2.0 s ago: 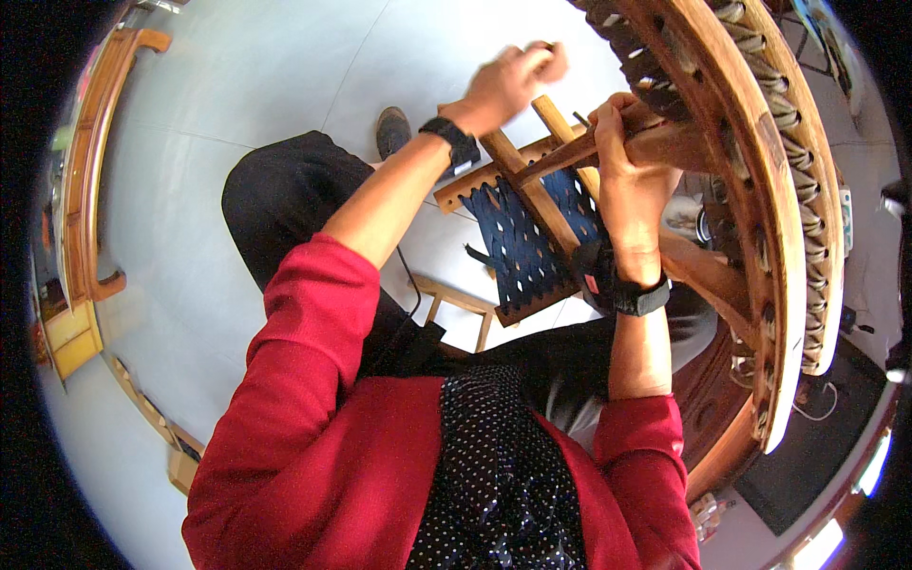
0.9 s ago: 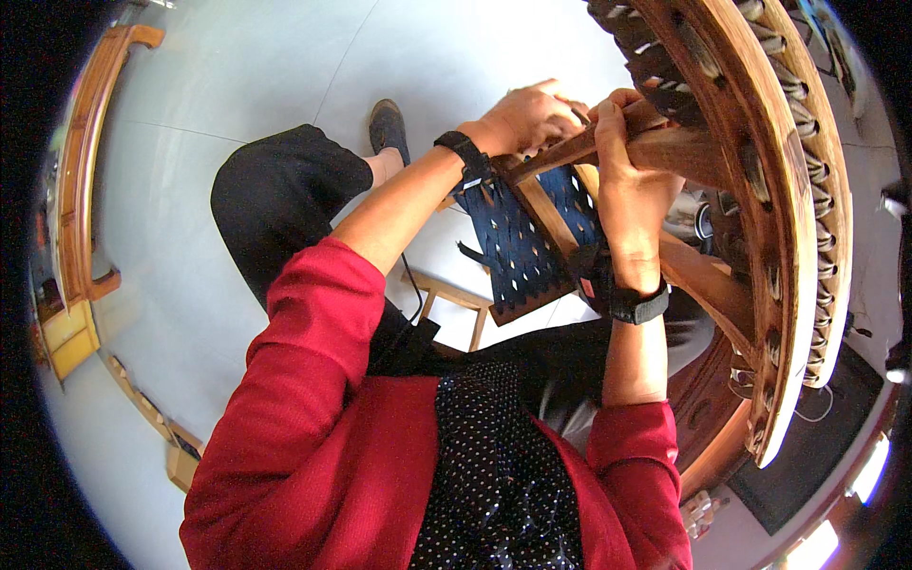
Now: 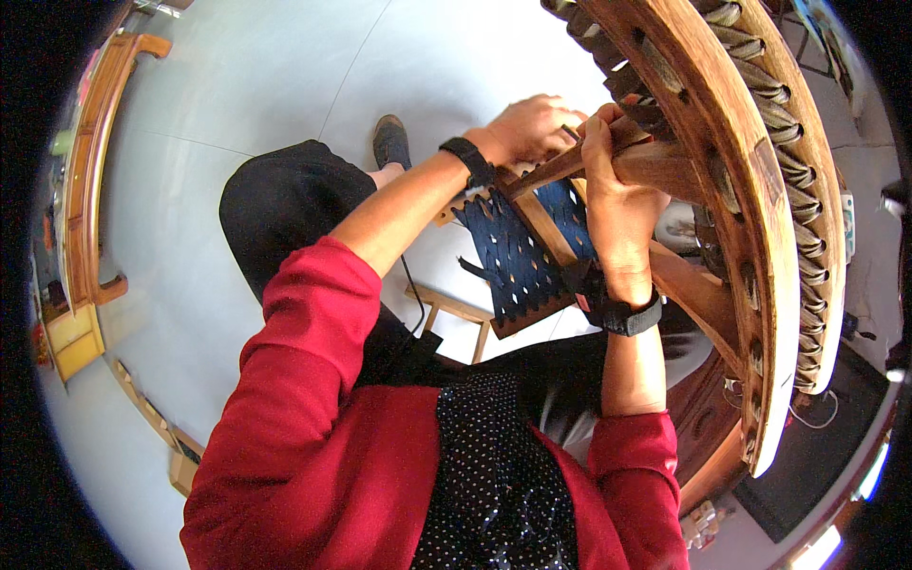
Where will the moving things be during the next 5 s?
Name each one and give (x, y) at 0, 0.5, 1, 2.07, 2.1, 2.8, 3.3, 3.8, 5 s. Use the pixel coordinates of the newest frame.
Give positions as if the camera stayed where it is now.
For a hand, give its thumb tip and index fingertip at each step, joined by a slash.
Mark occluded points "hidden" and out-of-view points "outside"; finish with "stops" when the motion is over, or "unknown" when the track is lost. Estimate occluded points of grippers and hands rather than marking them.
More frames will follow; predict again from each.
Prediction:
wooden folding stool with brown woven straps: (684, 171) (694, 152) (709, 164) (695, 222) (694, 223) (674, 234) (677, 237) (681, 226) (684, 229)
brown cleaning cloth: (462, 100) (442, 87) (471, 199) (512, 194) (526, 198) (491, 242) (496, 240) (528, 201) (500, 251)
left hand: (575, 133)/(580, 121) (424, 73)/(434, 63) (493, 160)/(501, 120) (493, 193)/(508, 168) (512, 201)/(532, 179) (511, 204)/(542, 192) (502, 206)/(544, 186) (517, 250)/(557, 226) (500, 213)/(548, 185)
right hand: (583, 130)/(596, 117) (592, 116)/(593, 122) (627, 292)/(636, 289) (624, 236)/(637, 227) (622, 235)/(635, 225) (612, 241)/(626, 222) (613, 244)/(625, 231) stops

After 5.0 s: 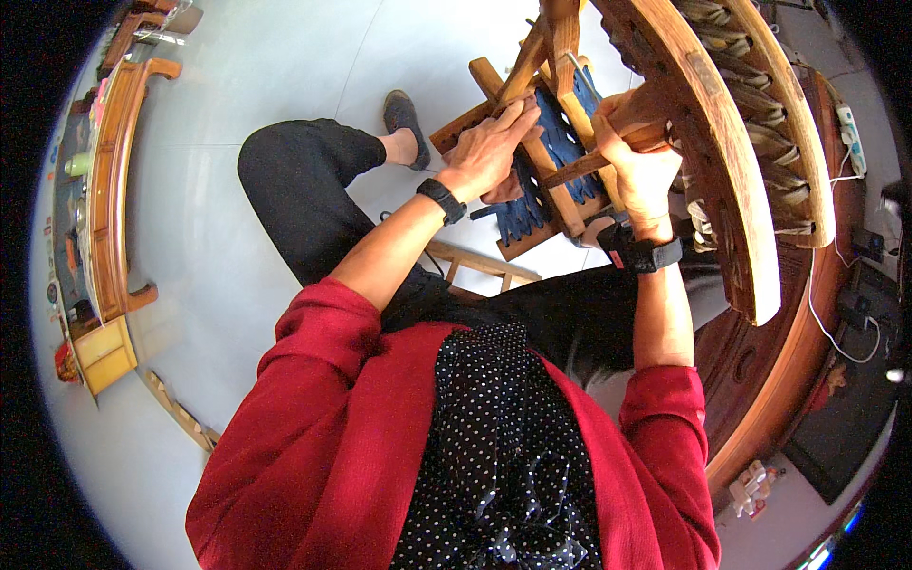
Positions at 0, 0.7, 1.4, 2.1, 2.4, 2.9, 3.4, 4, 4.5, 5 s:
wooden folding stool with brown woven straps: (658, 103) (658, 104) (660, 108) (673, 114) (671, 114) (671, 121) (673, 117) (679, 117) (675, 105) (691, 88)
brown cleaning cloth: (502, 180) (498, 179) (496, 178) (530, 147) (514, 144) (507, 187) (507, 162) (478, 173) (473, 179) (521, 170)
left hand: (498, 146)/(536, 110) (494, 146)/(531, 113) (480, 166)/(507, 131) (531, 201)/(566, 164) (508, 158)/(538, 130) (508, 160)/(537, 126) (490, 168)/(502, 147) (533, 176)/(554, 168) (542, 180)/(542, 177) (534, 119)/(548, 101)
right hand: (590, 128)/(605, 113) (589, 128)/(602, 114) (591, 125)/(606, 116) (601, 123)/(611, 111) (602, 123)/(612, 115) (602, 121)/(616, 110) (602, 123)/(615, 114) (600, 125)/(613, 116) (595, 125)/(608, 112) (605, 96)/(615, 78)

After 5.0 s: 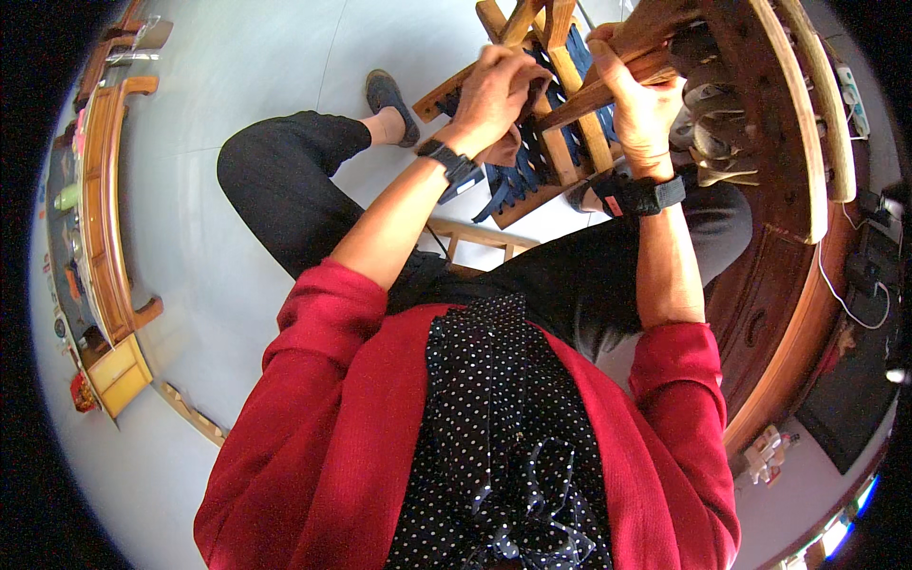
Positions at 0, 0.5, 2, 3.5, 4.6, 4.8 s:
wooden folding stool with brown woven straps: (677, 36) (678, 59) (669, 83) hidden hidden (660, 72)
brown cleaning cloth: (510, 135) (529, 143) (493, 156) (514, 153) (540, 165) (519, 164)
left hand: (519, 83)/(531, 64) (532, 152)/(542, 142) (481, 172)/(485, 155) (500, 172)/(521, 146) (527, 179)/(548, 167) (530, 195)/(545, 181)

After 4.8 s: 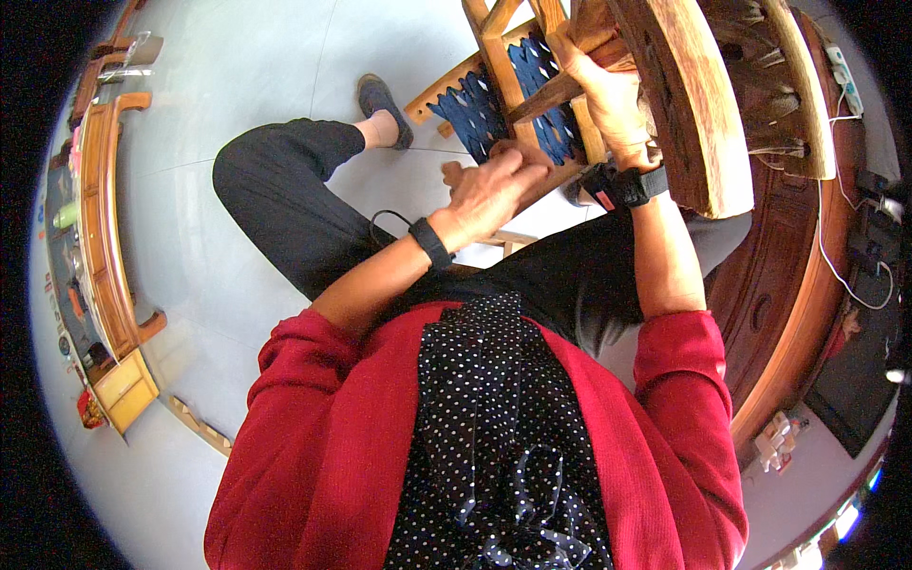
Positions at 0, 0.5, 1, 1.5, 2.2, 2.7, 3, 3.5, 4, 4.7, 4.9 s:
wooden folding stool with brown woven straps: (648, 54) (649, 46) (651, 26) (651, 12) (699, 40) (698, 39) (691, 42) stops
brown cleaning cloth: (513, 157) (515, 211) (497, 176) (494, 186) (459, 114) (467, 114) (461, 118) (460, 115) (464, 117) (503, 149) (498, 147)
left hand: (526, 187)/(540, 172) (593, 126)/(592, 114) (597, 140)/(602, 121) (573, 215)/(597, 209) (552, 66)/(558, 51) (550, 71)/(555, 52) (545, 80)/(544, 67) (547, 76)/(543, 72) (550, 76)/(549, 64) (547, 96)/(556, 100) (556, 77)/(563, 79)
right hand: (559, 51)/(565, 36) (564, 56)/(566, 41) (565, 45)/(580, 31) (570, 51)/(586, 37) (621, 56)/(636, 40) (614, 52)/(634, 45) (601, 58)/(621, 48) (593, 63)/(617, 51) (599, 65)/(608, 50) (607, 56)/(628, 43) (605, 57)/(630, 44)

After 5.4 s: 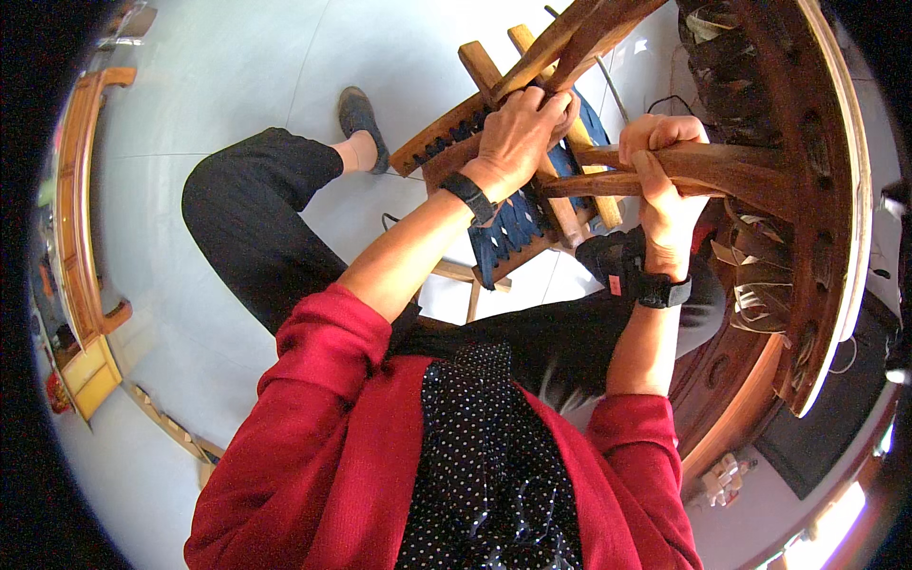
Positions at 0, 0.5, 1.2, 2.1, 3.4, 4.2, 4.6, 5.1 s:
wooden folding stool with brown woven straps: (720, 160) (719, 160) (712, 154) (711, 147) (715, 113) (697, 112) stops
brown cleaning cloth: (453, 165) (455, 162) (480, 197) (455, 170) (487, 143) (573, 81) (563, 75) (562, 62)
left hand: (552, 119)/(556, 108) (573, 146)/(581, 136) (507, 130)/(510, 105) (445, 146)/(450, 122) (497, 97)/(487, 76) (560, 67)/(545, 28) (571, 72)/(548, 11) (571, 50)/(562, 3)
right hand: (631, 153)/(655, 144) (627, 153)/(655, 141) (617, 146)/(644, 140) (619, 147)/(644, 142) (614, 150)/(637, 132) stops

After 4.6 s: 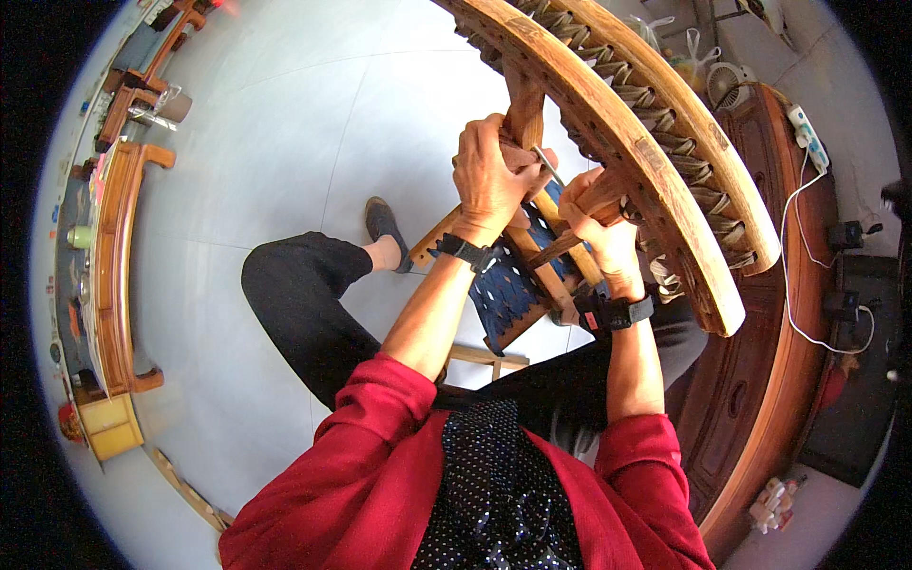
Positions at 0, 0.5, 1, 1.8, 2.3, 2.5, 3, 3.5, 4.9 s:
wooden folding stool with brown woven straps: (620, 164) (620, 166) (622, 159) (613, 153) (635, 145) (656, 144) (632, 161) (635, 174) (630, 178)
brown cleaning cloth: (524, 165) (516, 156) (532, 163) (535, 153) (484, 202) (457, 213) (379, 202) (443, 192) (460, 193)
left hand: (532, 162)/(503, 118) (521, 145)/(507, 111) (541, 157)/(509, 111) (543, 136)/(505, 89) (487, 178)/(475, 128) (445, 190)/(430, 165) (367, 165)/(360, 154) (498, 189)/(514, 176) (450, 193)/(462, 182)
right hand: (560, 207)/(577, 190) (561, 210)/(579, 192) (564, 211)/(577, 193) (565, 210)/(583, 193) (587, 192)/(596, 184) (616, 184)/(621, 172) (600, 225)/(612, 206) (591, 238)/(606, 221) (582, 242)/(590, 227)

